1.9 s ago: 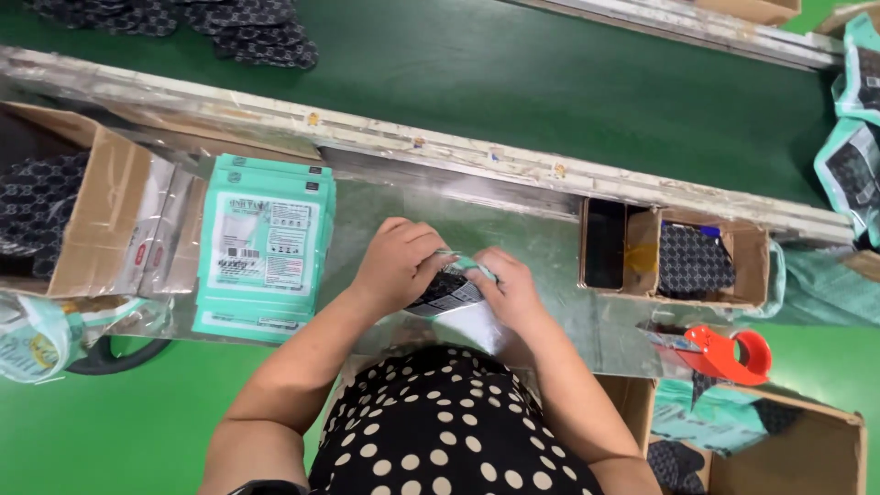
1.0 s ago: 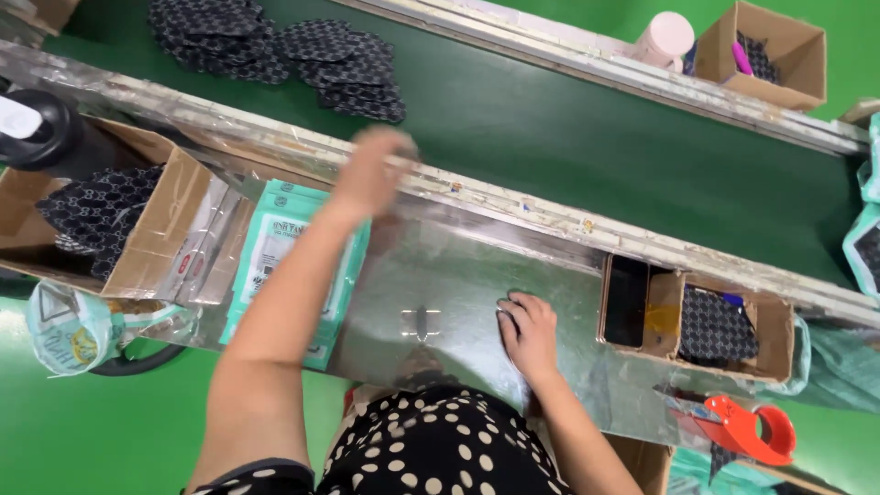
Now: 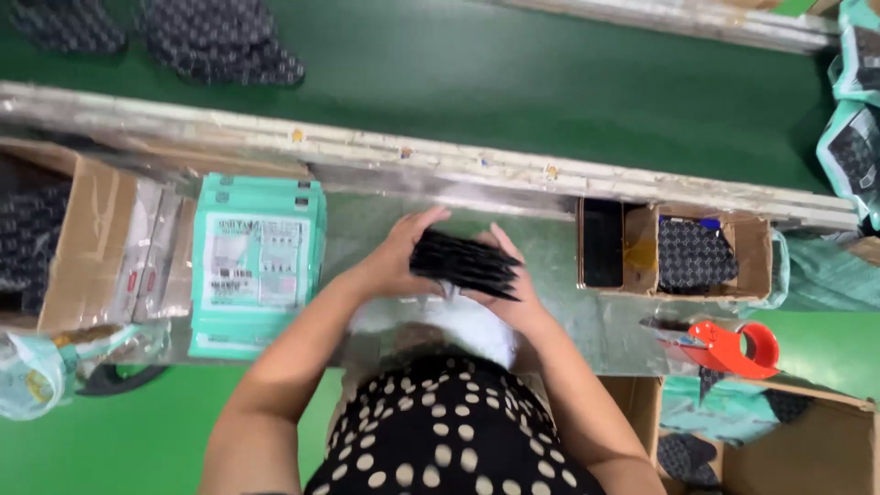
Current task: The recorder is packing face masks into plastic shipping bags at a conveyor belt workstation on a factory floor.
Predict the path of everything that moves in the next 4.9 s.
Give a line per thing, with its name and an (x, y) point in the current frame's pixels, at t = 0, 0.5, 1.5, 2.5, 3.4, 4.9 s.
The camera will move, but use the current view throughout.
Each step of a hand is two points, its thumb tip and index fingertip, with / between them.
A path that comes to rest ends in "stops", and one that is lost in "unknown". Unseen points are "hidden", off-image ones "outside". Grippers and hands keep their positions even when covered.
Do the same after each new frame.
stack of black patterned masks: (465, 264) (442, 310) (459, 299) (450, 314) (429, 333) hidden
teal plastic mask bag: (257, 252) (257, 252) (254, 257) (418, 311) (440, 307) hidden
left hand: (440, 293)/(443, 212) (427, 289)/(446, 262) (268, 229)/(249, 225) (423, 272)/(425, 268) (446, 287)/(444, 279) (323, 161)/(297, 133)
right hand: (463, 293)/(492, 229) (464, 287)/(473, 249) (479, 288)/(483, 265) (439, 319)/(433, 307) (460, 288)/(454, 280) (615, 223)/(596, 234)

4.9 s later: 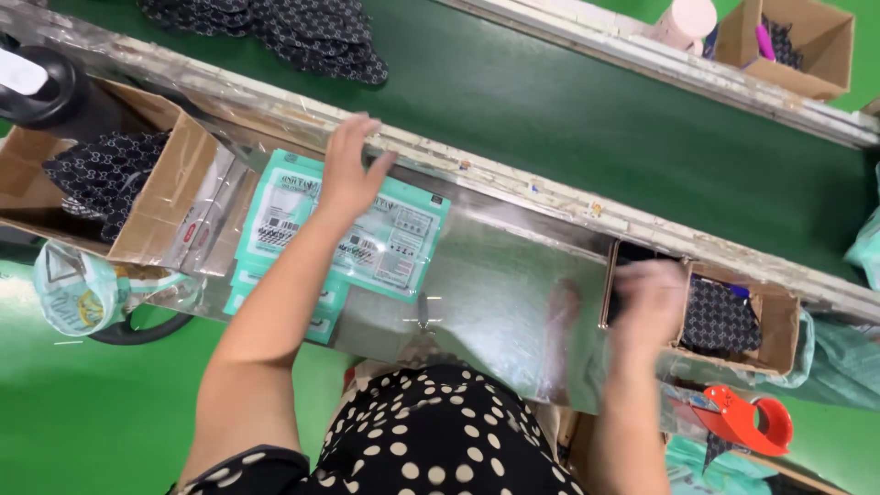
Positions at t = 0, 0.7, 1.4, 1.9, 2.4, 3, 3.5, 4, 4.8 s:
stack of black patterned masks: (323, 39) (476, 142) (513, 280) (504, 286) (495, 307) (515, 284) (495, 303) (525, 309) (527, 299)
teal plastic mask bag: (389, 241) (389, 241) (389, 241) (389, 241) (389, 241) (391, 247) (368, 265) (366, 258) (391, 377)
left hand: (393, 158)/(378, 128) (453, 167)/(462, 154) (479, 290)/(498, 237) (475, 284)/(490, 253) (459, 285)/(483, 265) (403, 209)/(395, 185) (402, 212)/(388, 185) (407, 204)/(394, 185) (461, 320)/(468, 317)
right hand: (654, 272)/(631, 279) (515, 291)/(549, 259) (503, 301)/(541, 250) (482, 332)/(490, 305) (499, 300)/(498, 279) (499, 300)/(505, 280) (482, 312)/(483, 289) (508, 303)/(509, 286) (490, 316)/(492, 305)

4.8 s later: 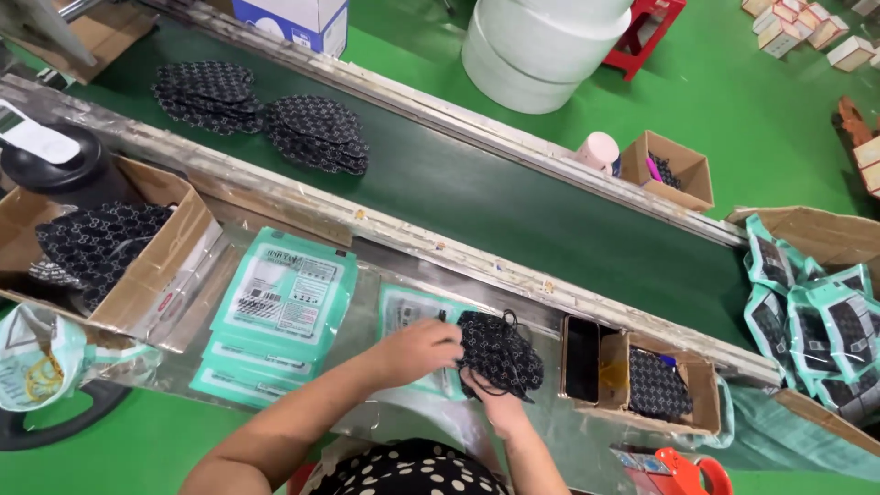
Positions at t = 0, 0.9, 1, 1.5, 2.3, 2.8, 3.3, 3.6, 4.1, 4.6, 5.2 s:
stack of black patterned masks: (498, 355) (415, 391) (424, 399) (427, 392) (434, 387) (578, 318) hidden hidden hidden hidden hidden
teal plastic mask bag: (422, 344) (422, 384) (430, 387) (458, 381) (445, 383) (582, 316) outside stops
left hand: (442, 369)/(448, 366) (467, 372)/(474, 374) (471, 372)/(472, 373) (452, 360)/(449, 349) (449, 365)/(435, 359) (420, 321)/(419, 304) (435, 327)/(436, 303) (442, 332)/(441, 308) (440, 334)/(439, 310) (432, 329)/(431, 307) (437, 334)/(435, 312)
right hand: (463, 378)/(464, 369) (425, 398)/(420, 375) (422, 400)/(420, 377) (460, 383)/(472, 354) (457, 381)/(470, 378) (623, 356)/(616, 354) (464, 375)/(463, 357) (468, 384)/(469, 368) stops

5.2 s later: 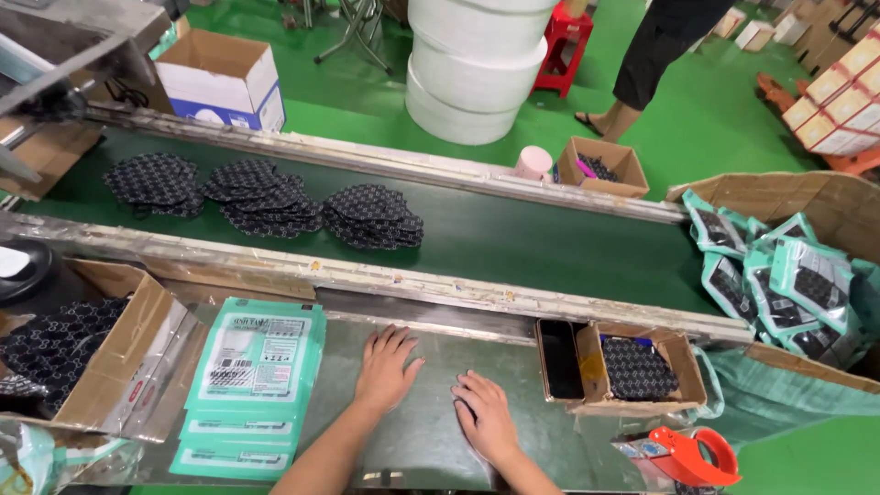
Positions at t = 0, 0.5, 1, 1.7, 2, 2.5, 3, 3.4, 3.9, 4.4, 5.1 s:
stack of black patterned masks: (371, 217) (371, 217) (371, 217) (369, 213) (392, 209) (448, 394) (430, 400) (426, 423) (433, 404) (443, 398) (451, 379)
teal plastic mask bag: (257, 356) (257, 356) (257, 356) (257, 356) (257, 356) (257, 356) (257, 356) (257, 356) (261, 359) (269, 342) (397, 346)
left hand: (420, 363)/(414, 343) (417, 367)/(410, 346) (417, 361)/(412, 344) (405, 258)/(395, 216) (396, 234)/(408, 219) (424, 430)/(421, 358) (407, 407)/(412, 350) (405, 398)/(410, 376) (286, 319)/(274, 304) (302, 318)/(287, 304) (414, 373)/(400, 339)
right hand: (458, 405)/(456, 390) (453, 410)/(450, 396) (454, 405)/(452, 391) (459, 402)/(457, 388) (458, 399)/(459, 383) (462, 408)/(459, 379) (437, 424)/(446, 384) (432, 418)/(427, 403) (440, 415)/(437, 389) (455, 402)/(460, 383) (424, 411)/(423, 404)

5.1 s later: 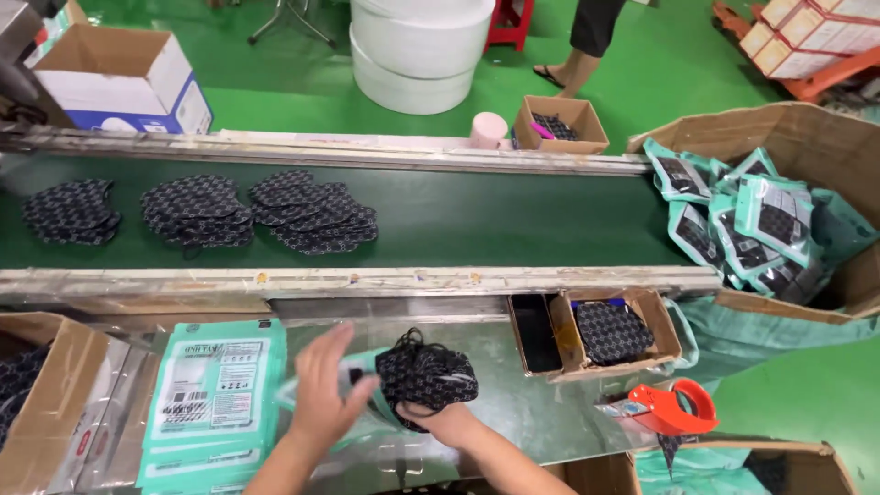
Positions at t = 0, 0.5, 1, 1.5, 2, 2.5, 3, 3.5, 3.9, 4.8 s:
stack of black patterned masks: (426, 377) (384, 398) (343, 399) (347, 431) (366, 431) (359, 434) (377, 441) (741, 214) hidden hidden
teal plastic mask bag: (337, 392) (366, 398) (345, 386) (358, 413) (376, 415) (341, 425) (318, 429) (764, 214) stops
left hand: (382, 384)/(360, 350) (369, 359)/(372, 360) (330, 347)/(327, 355) (354, 389)/(349, 377) (361, 398)/(358, 388) (362, 396)/(353, 393) (385, 406)/(375, 403) (402, 390)/(398, 369) (425, 406)/(425, 395) (374, 461)/(374, 451)
right hand: (404, 409)/(402, 402) (401, 419)/(392, 407) (370, 404)/(360, 367) (381, 405)/(377, 367) (386, 398)/(393, 393) (391, 404)/(405, 395) (416, 415)/(417, 407) (557, 305)/(543, 308) (426, 384)/(424, 380) (469, 439)/(469, 431)

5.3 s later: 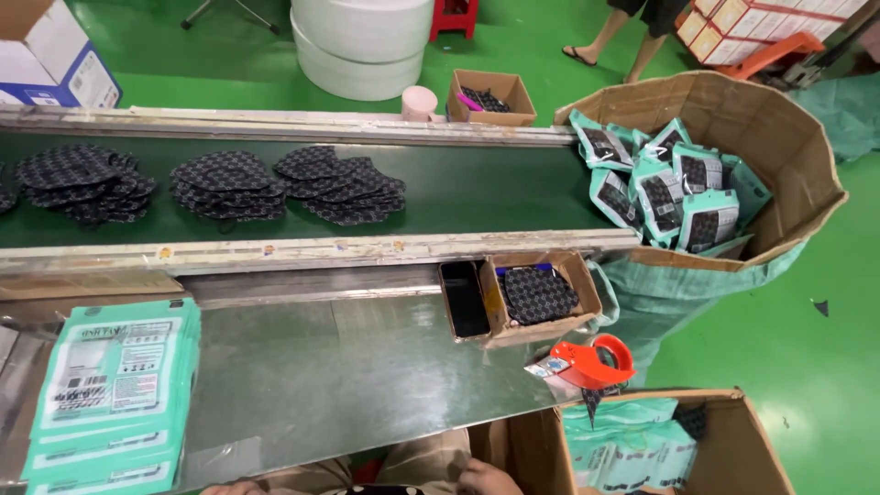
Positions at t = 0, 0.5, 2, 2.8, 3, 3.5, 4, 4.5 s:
stack of black patterned masks: (340, 186) (340, 186) (347, 167) (361, 344) (359, 342) (367, 369) (336, 381) (337, 357)
right hand: (465, 494)/(462, 489) (455, 474)/(450, 463) (382, 355)/(386, 354) (375, 375)/(371, 336) (384, 380)/(395, 322) (380, 391)/(388, 342) (340, 393)/(350, 344) (346, 375)/(328, 358)

